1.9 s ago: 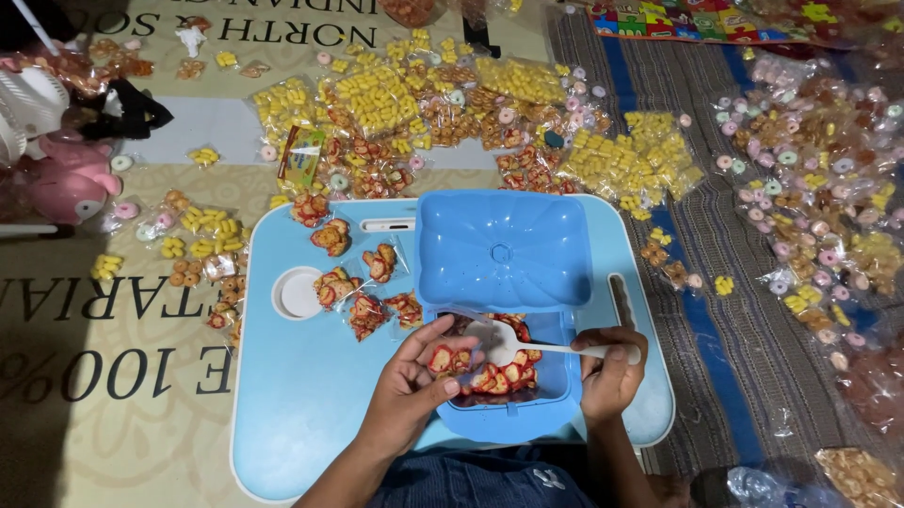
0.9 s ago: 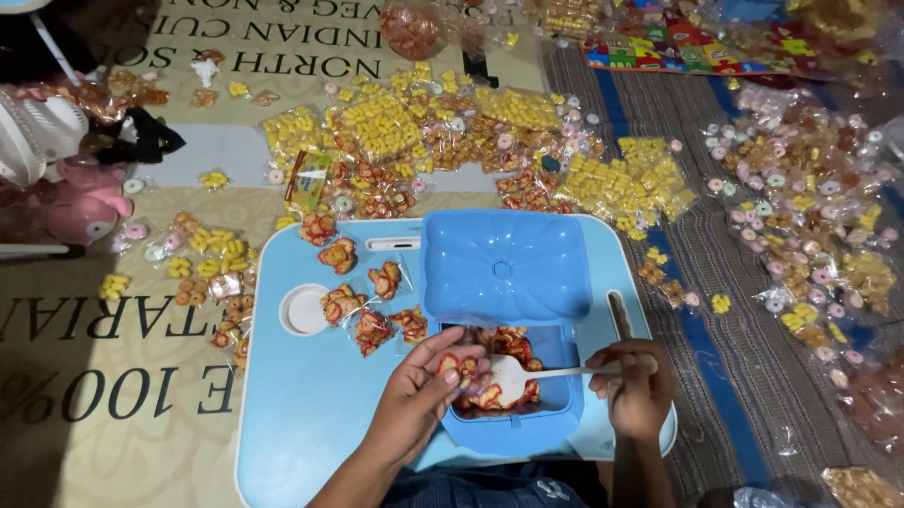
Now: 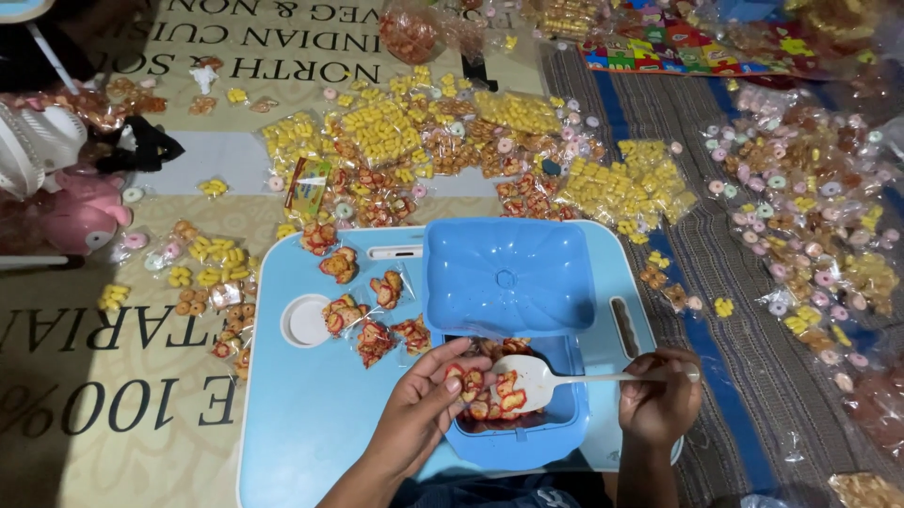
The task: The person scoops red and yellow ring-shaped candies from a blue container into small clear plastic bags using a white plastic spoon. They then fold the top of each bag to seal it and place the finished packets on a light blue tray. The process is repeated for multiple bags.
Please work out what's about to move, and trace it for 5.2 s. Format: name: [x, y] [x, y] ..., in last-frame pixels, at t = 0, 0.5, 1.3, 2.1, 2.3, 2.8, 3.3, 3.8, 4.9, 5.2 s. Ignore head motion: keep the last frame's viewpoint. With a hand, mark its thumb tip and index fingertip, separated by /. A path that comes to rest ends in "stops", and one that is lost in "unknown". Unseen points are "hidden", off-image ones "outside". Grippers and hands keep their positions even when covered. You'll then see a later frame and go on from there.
white plastic spoon: [579, 378] [598, 386] [642, 367] [600, 359] [593, 363] [603, 362] [590, 376] [575, 390] [544, 390] [547, 383]
clear bag of red candies: [468, 378] [467, 366] [469, 368] [477, 377] [475, 377] [481, 368] [480, 357] [472, 363] [453, 358] [452, 338]
left hand: [458, 378]/[469, 343] [463, 379]/[465, 335] [471, 383]/[476, 334] [485, 387]/[485, 331] [484, 385]/[481, 325] [485, 384]/[485, 329] [486, 382]/[481, 322] [483, 379]/[476, 321] [446, 352]/[441, 350] [424, 331]/[441, 307]
right hand: [679, 360]/[658, 355] [724, 374]/[699, 365] [786, 390]/[774, 379] [751, 397]/[737, 377] [750, 394]/[735, 378] [765, 426]/[752, 392] outside outside [624, 385]/[609, 371] [631, 381]/[611, 367]

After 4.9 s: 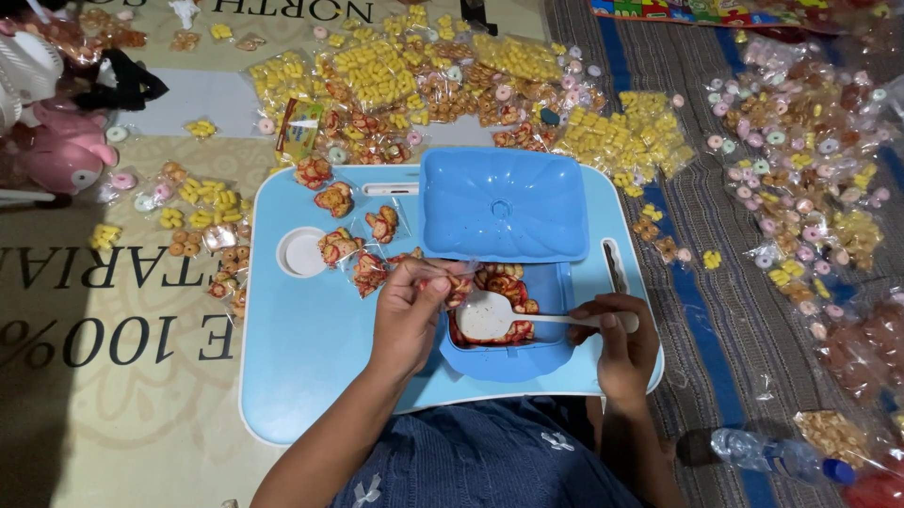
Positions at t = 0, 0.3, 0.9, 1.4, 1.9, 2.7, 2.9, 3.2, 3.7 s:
white plastic spoon: [537, 317] [540, 311] [479, 286] stops
clear bag of red candies: [449, 285] [448, 262] [484, 288] [492, 307] [491, 297] [488, 304] [492, 309] [487, 306] [484, 302]
left hand: [443, 278]/[437, 278] [421, 254]/[438, 234] [483, 303]/[474, 250] [470, 289]/[492, 264] [470, 289]/[488, 262] [482, 302]/[493, 277] [486, 309]/[501, 284] [475, 304]/[487, 280] [484, 295]/[495, 277]
right hand: [614, 311]/[601, 300] [621, 307]/[603, 295] [618, 321]/[625, 302] [523, 298]/[536, 278] [512, 305]/[550, 255] [499, 280]/[499, 284] [513, 282]/[511, 292] [504, 285]/[504, 286] [498, 274]/[499, 284]

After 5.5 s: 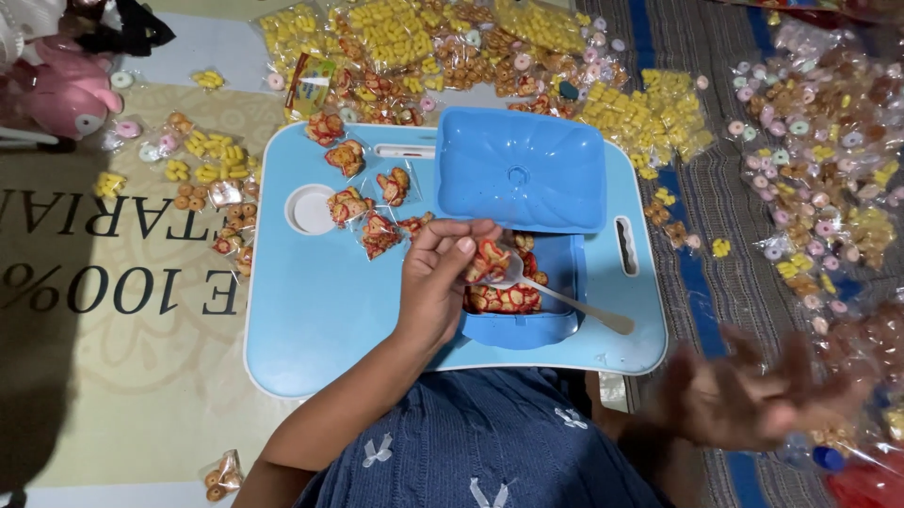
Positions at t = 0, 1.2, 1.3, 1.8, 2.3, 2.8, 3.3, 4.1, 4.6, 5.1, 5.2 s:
clear bag of red candies: [487, 260] [510, 289] [509, 289] [513, 298] [514, 302] [515, 292] hidden hidden hidden [313, 233] [313, 233]
clear bag of red candies: [325, 128] [325, 128] [325, 128] [325, 128] [325, 128] [325, 128] [325, 128] [325, 128] [325, 128] [326, 150] [326, 154]
left hand: [469, 243]/[467, 232] [498, 274]/[510, 251] [496, 273]/[510, 251] [490, 282]/[515, 274] [480, 298]/[508, 303] [508, 305]/[505, 287] [362, 214]/[354, 179] [369, 258]/[351, 210] [383, 237]/[367, 188] [372, 160]/[359, 119] [364, 162]/[352, 132]
right hand: [805, 382]/[790, 344] [540, 273]/[539, 258] [539, 272]/[537, 259] [547, 274]/[538, 272] [562, 278]/[539, 285] [522, 300]/[534, 281] [576, 359]/[568, 343] [762, 345]/[735, 338] [752, 343]/[734, 326] [759, 341]/[735, 329] [766, 341]/[741, 331]

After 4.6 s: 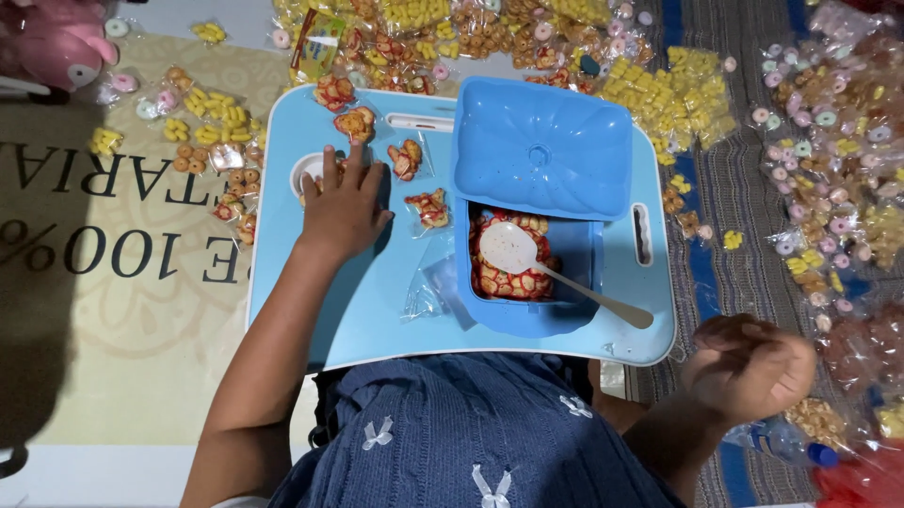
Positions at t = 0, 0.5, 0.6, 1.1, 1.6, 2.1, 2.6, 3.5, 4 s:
clear bag of red candies: [333, 92] [335, 117] [336, 121] [337, 139] [327, 135] stops
clear bag of red candies: [355, 123] [363, 116] [361, 117] [371, 136] stops
left hand: [393, 211]/[378, 158] [385, 128]/[372, 83] [376, 130]/[364, 97] [358, 163]/[339, 115] [458, 312]/[459, 285] [458, 323]/[460, 303] [469, 309]/[464, 311] stops
right hand: [776, 345]/[758, 327] [781, 343]/[757, 329] [789, 343]/[763, 331] [810, 344]/[777, 348] [812, 339]/[777, 332] [807, 335]/[770, 325] [722, 284]/[697, 291] [627, 248]/[620, 252] [623, 255]/[616, 257]

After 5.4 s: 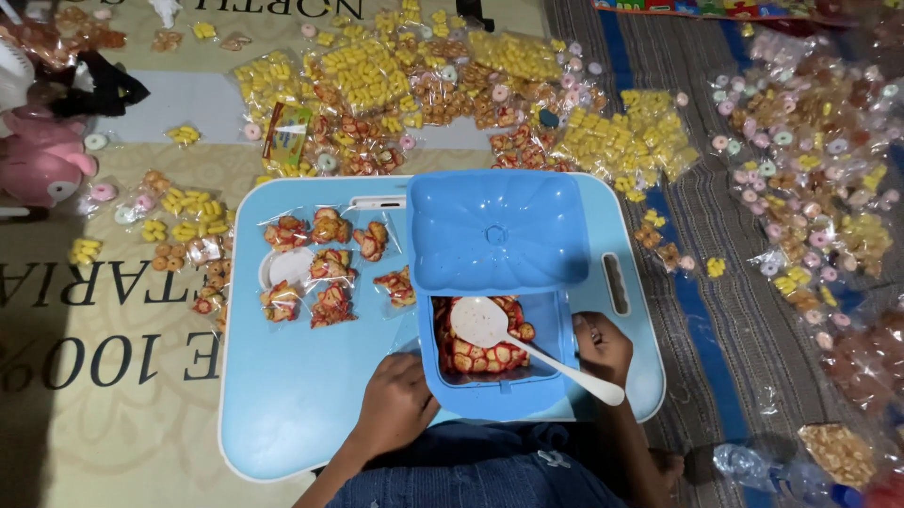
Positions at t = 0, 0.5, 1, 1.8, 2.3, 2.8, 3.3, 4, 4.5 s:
empty clear plastic bag: hidden hidden hidden [454, 423] [474, 436] [447, 448] [461, 439] [454, 434] [456, 432]
left hand: [443, 389]/[442, 375] [439, 392]/[443, 379] [449, 396]/[445, 389] [445, 423]/[441, 421] [454, 451]/[443, 448] [436, 473]/[435, 455] [474, 486]/[463, 448] [460, 452]/[454, 450] [456, 447]/[457, 441]
right hand: [580, 321]/[573, 325] [562, 395]/[568, 380] [467, 433]/[481, 423] [468, 417]/[467, 382] [471, 456]/[458, 404] [462, 453]/[443, 445] [460, 449]/[466, 452] [458, 445]/[463, 450] [459, 450]/[479, 452]

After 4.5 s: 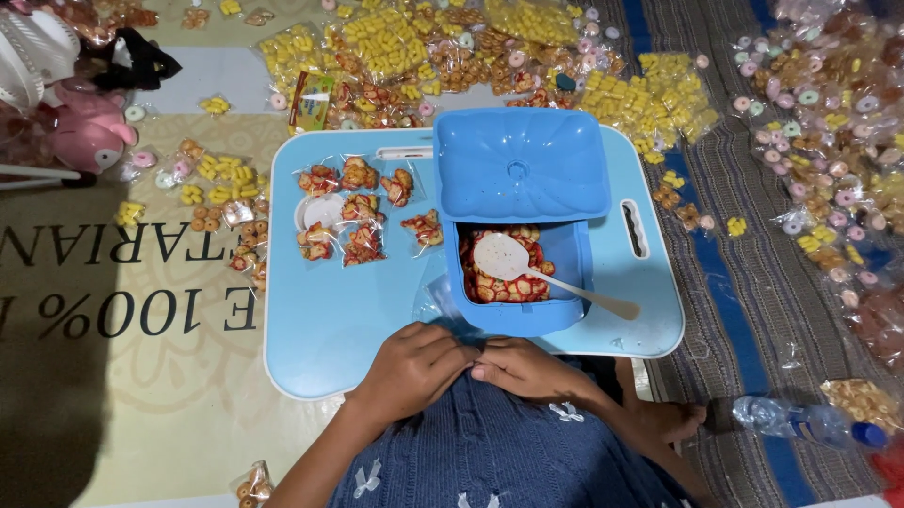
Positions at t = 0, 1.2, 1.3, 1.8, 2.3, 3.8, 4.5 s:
empty clear plastic bag: [472, 353] [492, 364] [502, 363] [507, 367] [510, 315] [513, 352] [414, 302]
left hand: [472, 359]/[473, 354] [485, 353]/[486, 354] [493, 350]/[491, 349] [505, 373]/[500, 350] [511, 324]/[514, 291] [494, 353]/[493, 348] [410, 305]/[399, 306]
right hand: [475, 373]/[494, 378] [527, 385]/[501, 362] [546, 391]/[512, 361] [539, 415]/[515, 381] [511, 343]/[516, 324] [533, 365]/[547, 349] [610, 344]/[636, 304]

